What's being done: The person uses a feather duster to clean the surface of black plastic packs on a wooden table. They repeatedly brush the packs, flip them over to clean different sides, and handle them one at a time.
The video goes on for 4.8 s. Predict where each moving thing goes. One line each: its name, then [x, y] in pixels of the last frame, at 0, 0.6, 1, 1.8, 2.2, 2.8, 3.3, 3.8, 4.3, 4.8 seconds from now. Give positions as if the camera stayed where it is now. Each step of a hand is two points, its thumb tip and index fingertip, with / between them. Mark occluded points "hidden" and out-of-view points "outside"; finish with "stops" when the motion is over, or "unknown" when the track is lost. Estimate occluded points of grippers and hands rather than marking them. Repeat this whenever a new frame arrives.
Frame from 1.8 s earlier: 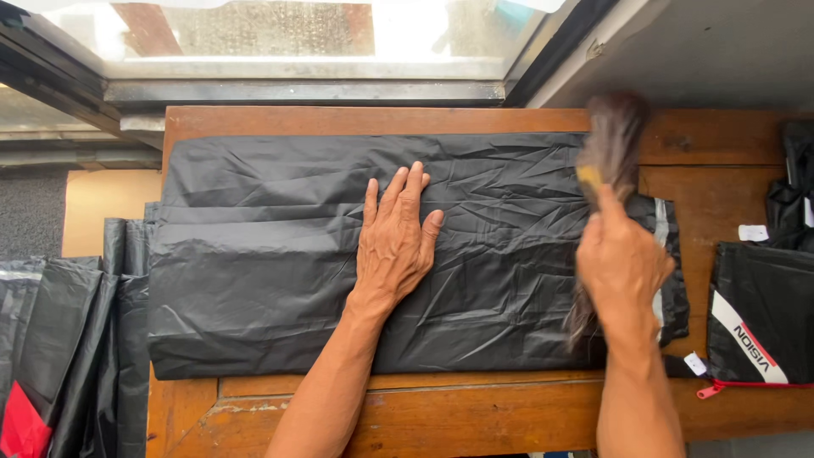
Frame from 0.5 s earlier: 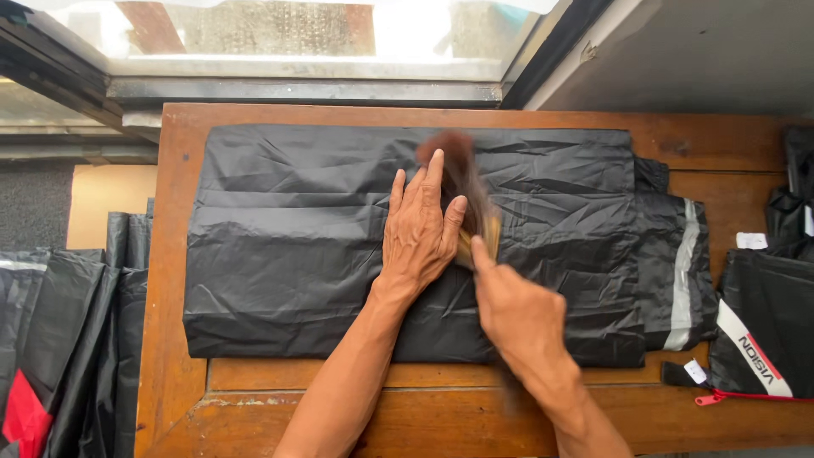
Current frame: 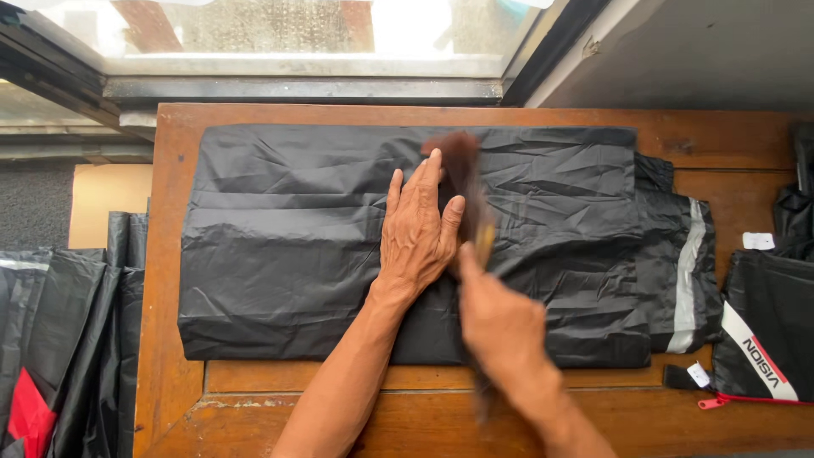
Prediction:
feather duster: [473, 232] [461, 228] [595, 184] [413, 214] [413, 189] [434, 202] [308, 210] [220, 246] [296, 326] [254, 402]
left hand: [461, 199]/[435, 151] [458, 201]/[433, 154] [456, 202]/[437, 158] [288, 188]/[290, 160] [282, 196]/[283, 158] [292, 195]/[272, 159] [125, 188]/[128, 161] [60, 194]/[107, 157] [188, 244]/[203, 200] [199, 221]/[196, 183]
right hand: [470, 290]/[459, 246] [475, 276]/[468, 234] [578, 227]/[587, 199] [418, 269]/[419, 230] [424, 238]/[417, 204] [441, 253]/[437, 218] [311, 267]/[312, 222] [242, 305]/[218, 258] [333, 387]/[304, 348] [305, 453]/[272, 415]

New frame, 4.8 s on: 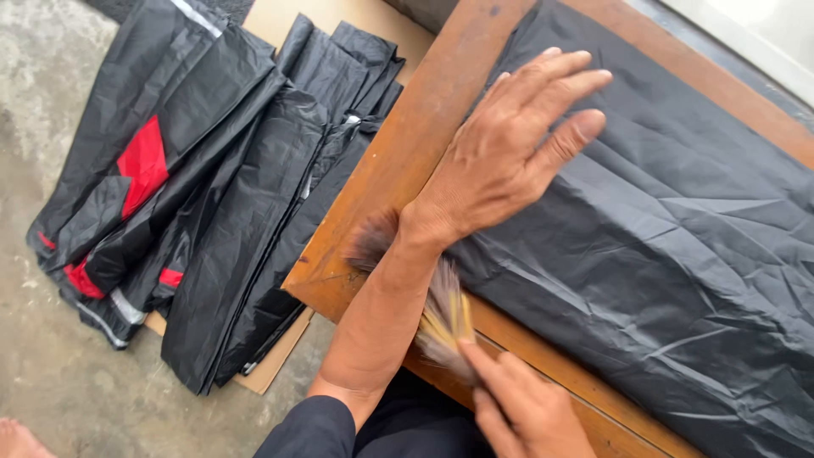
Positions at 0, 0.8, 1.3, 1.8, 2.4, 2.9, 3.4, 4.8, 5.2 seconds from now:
feather duster: [443, 316] [678, 204] outside outside outside outside [745, 455] [750, 269] [761, 251]
left hand: [589, 128]/[607, 78] [670, 168]/[685, 96] [687, 257]/[721, 200] [652, 240]/[683, 187] [724, 398]/[788, 348] [750, 399]/[802, 360] [812, 365]/outside [717, 320]/[719, 270] [725, 321]/[746, 264]
right hand: [476, 395]/[464, 342] [626, 281]/[670, 239] outside [790, 442]/outside outside outside outside [725, 359]/[732, 312] [741, 340]/[745, 292]

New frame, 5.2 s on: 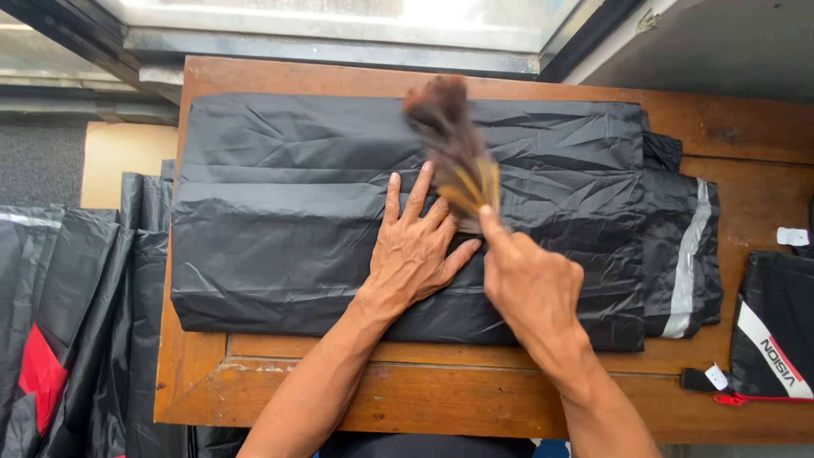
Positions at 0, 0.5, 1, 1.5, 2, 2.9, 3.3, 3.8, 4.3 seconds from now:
feather duster: [467, 178] [501, 193] [497, 231] [499, 268] [488, 299] [354, 259] [350, 220] [302, 197] [461, 174]
left hand: [483, 240]/[470, 191] [483, 241]/[476, 188] [474, 242]/[472, 196] [477, 229]/[465, 172] [476, 231]/[457, 169] [538, 184]/[496, 164] [480, 215]/[466, 154] [479, 240]/[456, 169] [432, 176]/[426, 131]
right hand: [498, 248]/[478, 212] [530, 256]/[519, 223] [530, 299]/[519, 262] [527, 333]/[521, 303] [519, 363]/[507, 332] [432, 354]/[413, 324] [415, 304]/[402, 269] [316, 315]/[289, 284] [479, 249]/[471, 206]

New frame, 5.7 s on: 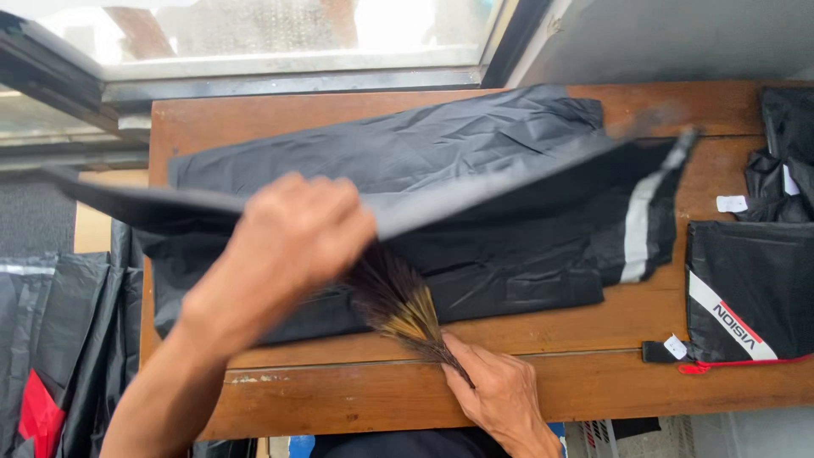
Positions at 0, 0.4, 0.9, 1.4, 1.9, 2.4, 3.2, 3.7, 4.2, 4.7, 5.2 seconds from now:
feather duster: [407, 312] [404, 314] [446, 308] [490, 302] [535, 296] [510, 307] [491, 204] [465, 156] [393, 193] [287, 201] [284, 213]
folded black raincoat with red panel and silver stripe: [407, 223] [408, 228] [373, 221] [395, 259] stops
left hand: [340, 220]/[340, 235] [264, 237]/[279, 236] [165, 272]/[199, 284] [270, 457]/[283, 456] [281, 417]/[259, 353] [314, 343]/[279, 273] [416, 217]/[410, 171] [422, 218]/[418, 173] [326, 170]/[317, 144] [280, 177]/[278, 149] [273, 183]/[280, 148]
right hand: [450, 365]/[445, 333] [447, 365]/[442, 330] [475, 357]/[447, 325] unknown

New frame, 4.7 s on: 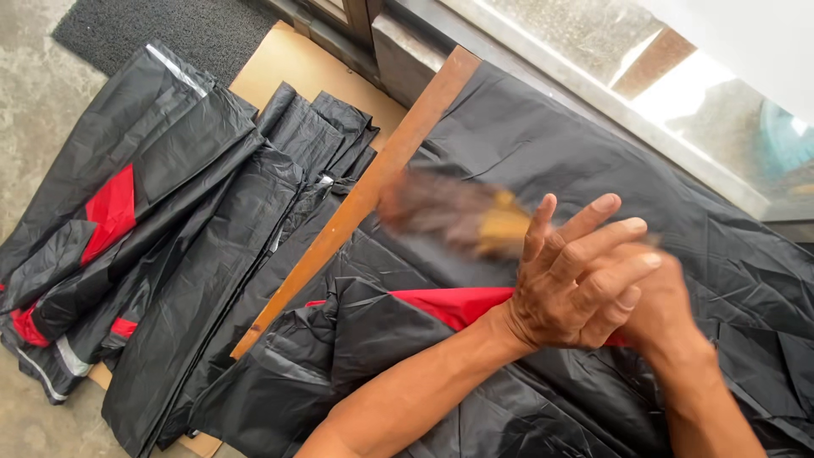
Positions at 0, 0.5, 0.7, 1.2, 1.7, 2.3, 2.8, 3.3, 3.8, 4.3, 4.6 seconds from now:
feather duster: [493, 224] [486, 234] [631, 136] [663, 331] outside outside outside outside outside outside outside
folded black raincoat with red panel and silver stripe: [534, 318] [534, 318] [534, 318] [534, 318] [534, 318] [534, 318] [527, 371] [558, 390] [552, 387] [553, 378] [553, 378]
left hand: [631, 289]/[653, 260] [624, 293]/[656, 261] [631, 287]/[652, 253] [650, 269]/[643, 230] [639, 264]/[641, 241] outside/[695, 434] outside [670, 403]/[651, 432] [600, 451]/[617, 410] [569, 428]/[628, 363] [565, 430]/[626, 356]
right hand: [616, 232]/[618, 232] [602, 234]/[603, 220] [654, 227]/[660, 185] [703, 428]/[703, 390] outside outside outside outside outside outside outside

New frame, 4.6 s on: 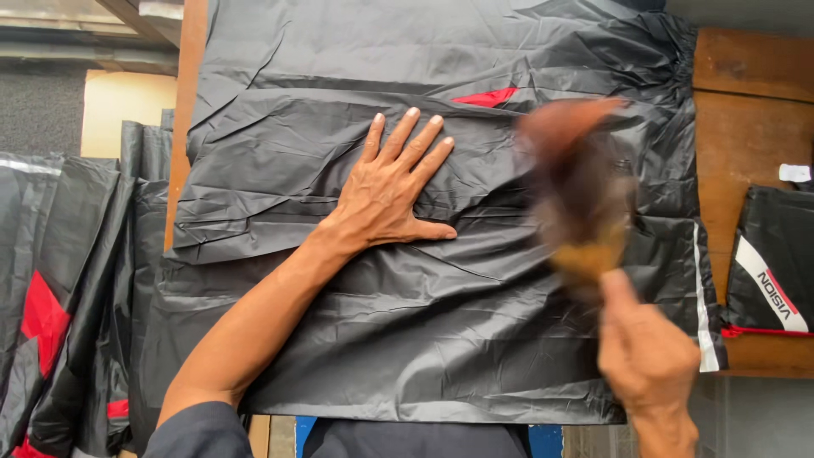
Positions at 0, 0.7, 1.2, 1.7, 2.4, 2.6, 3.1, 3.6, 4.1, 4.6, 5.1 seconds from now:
feather duster: [588, 244] [299, 249] [406, 202] [648, 305] [594, 395] [593, 378] [793, 83] [697, 162] [447, 254] [511, 272] [523, 264]
folded black raincoat with red panel and silver stripe: [432, 204] [432, 204] [432, 225] [431, 224] [431, 224] [434, 236] [455, 158] [438, 154] [440, 159] [464, 143] [464, 143]
left hand: [452, 230]/[450, 138] [407, 312]/[430, 262] [383, 238]/[380, 234] [398, 253]/[406, 219] [325, 400]/[355, 387] [319, 407]/[317, 401] [307, 192]/[301, 169] [266, 194]/[241, 147] [433, 230]/[449, 180] [485, 253]/[486, 202] [489, 200]/[495, 156]
right hand: [619, 296]/[616, 271] [387, 226]/[346, 220] [462, 268]/[444, 230] [675, 376]/[688, 353] [596, 455]/[623, 416] [627, 427]/[630, 412] [710, 185]/[729, 191] [660, 231]/[691, 236] [502, 315]/[493, 285] [554, 338]/[553, 312] [551, 331]/[553, 305]

